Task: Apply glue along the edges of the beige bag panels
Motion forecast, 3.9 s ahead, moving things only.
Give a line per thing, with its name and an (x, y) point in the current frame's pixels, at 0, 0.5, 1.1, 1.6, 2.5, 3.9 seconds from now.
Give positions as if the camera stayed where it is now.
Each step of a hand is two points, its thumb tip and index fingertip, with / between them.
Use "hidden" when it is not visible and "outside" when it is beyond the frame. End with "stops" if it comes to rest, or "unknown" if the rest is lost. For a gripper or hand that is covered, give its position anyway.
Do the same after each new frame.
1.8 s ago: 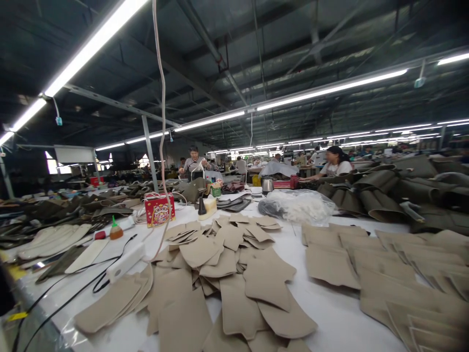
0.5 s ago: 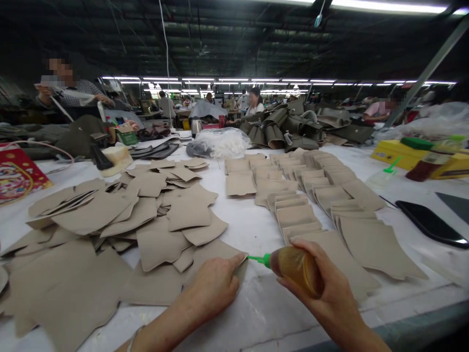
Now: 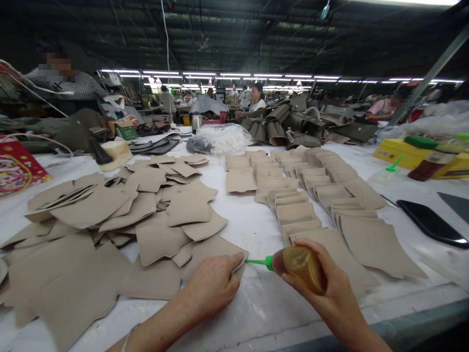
amber glue bottle with green nozzle: (297, 266) (295, 267) (292, 281) (292, 284) (291, 308) (301, 279)
right hand: (287, 269)/(295, 245) (287, 269)/(296, 246) (285, 281)/(290, 254) (285, 296)/(291, 265) (286, 316)/(290, 278) (291, 285)/(298, 257)

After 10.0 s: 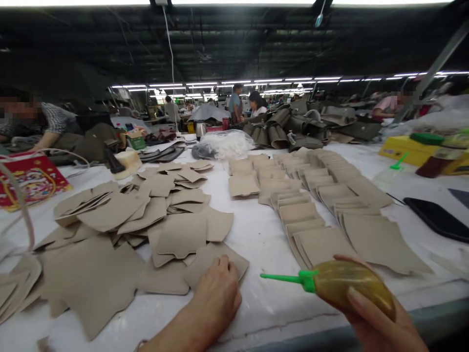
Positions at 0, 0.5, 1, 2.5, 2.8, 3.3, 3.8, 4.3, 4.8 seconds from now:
amber glue bottle with green nozzle: (348, 287) (304, 277) (292, 271) (296, 275) (295, 282) (287, 305) (295, 298) (286, 312) (290, 309)
left hand: (230, 286)/(235, 280) (233, 267)/(242, 267) (234, 270)/(242, 268) (236, 270)/(248, 260) (234, 270)/(246, 259) stops
right hand: (346, 282)/(340, 257) (297, 280)/(306, 254) (282, 272)/(290, 250) (288, 275)/(297, 255) (287, 285)/(295, 263) (282, 302)/(287, 275) (287, 308)/(293, 277) (283, 314)/(288, 282) (286, 311)/(290, 279)

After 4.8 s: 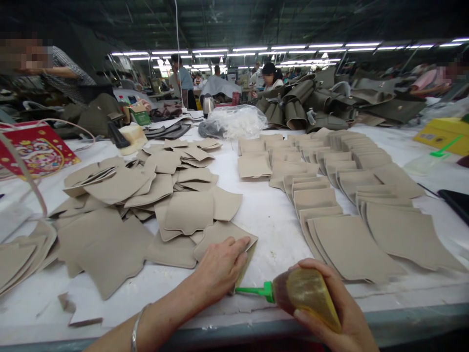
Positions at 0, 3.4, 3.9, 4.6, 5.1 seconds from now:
amber glue bottle with green nozzle: (304, 295) hidden hidden (395, 286) (373, 282)
beige bag panel: (225, 248) hidden (356, 243) stops
beige bag panel: (226, 204) (228, 200) (220, 223) (236, 243) (228, 239)
beige bag panel: (189, 211) (188, 211) (184, 238) (179, 233) (179, 233)
left hand: (244, 252)/(252, 240) (238, 212)/(228, 198) (223, 235)/(229, 229) (242, 264)/(251, 256) (247, 255)/(253, 253)

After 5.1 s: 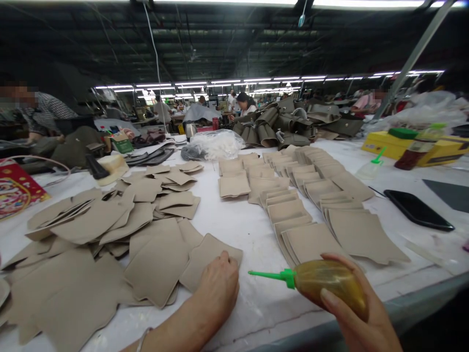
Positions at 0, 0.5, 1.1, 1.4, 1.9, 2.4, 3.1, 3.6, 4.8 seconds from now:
amber glue bottle with green nozzle: (328, 285) (287, 263) (279, 255) (279, 258) (280, 256) (275, 285) (279, 286) (280, 277) (281, 257)
left hand: (226, 279)/(233, 275) (224, 268)/(242, 256) (224, 269)/(241, 263) (224, 269)/(240, 261) (224, 267)/(238, 258) stops
right hand: (323, 285)/(327, 258) (278, 269)/(287, 243) (271, 259)/(279, 237) (272, 260)/(278, 238) (275, 264)/(281, 242) (270, 283)/(275, 255) (274, 290)/(278, 261) (273, 287)/(279, 260) (275, 264)/(283, 242)

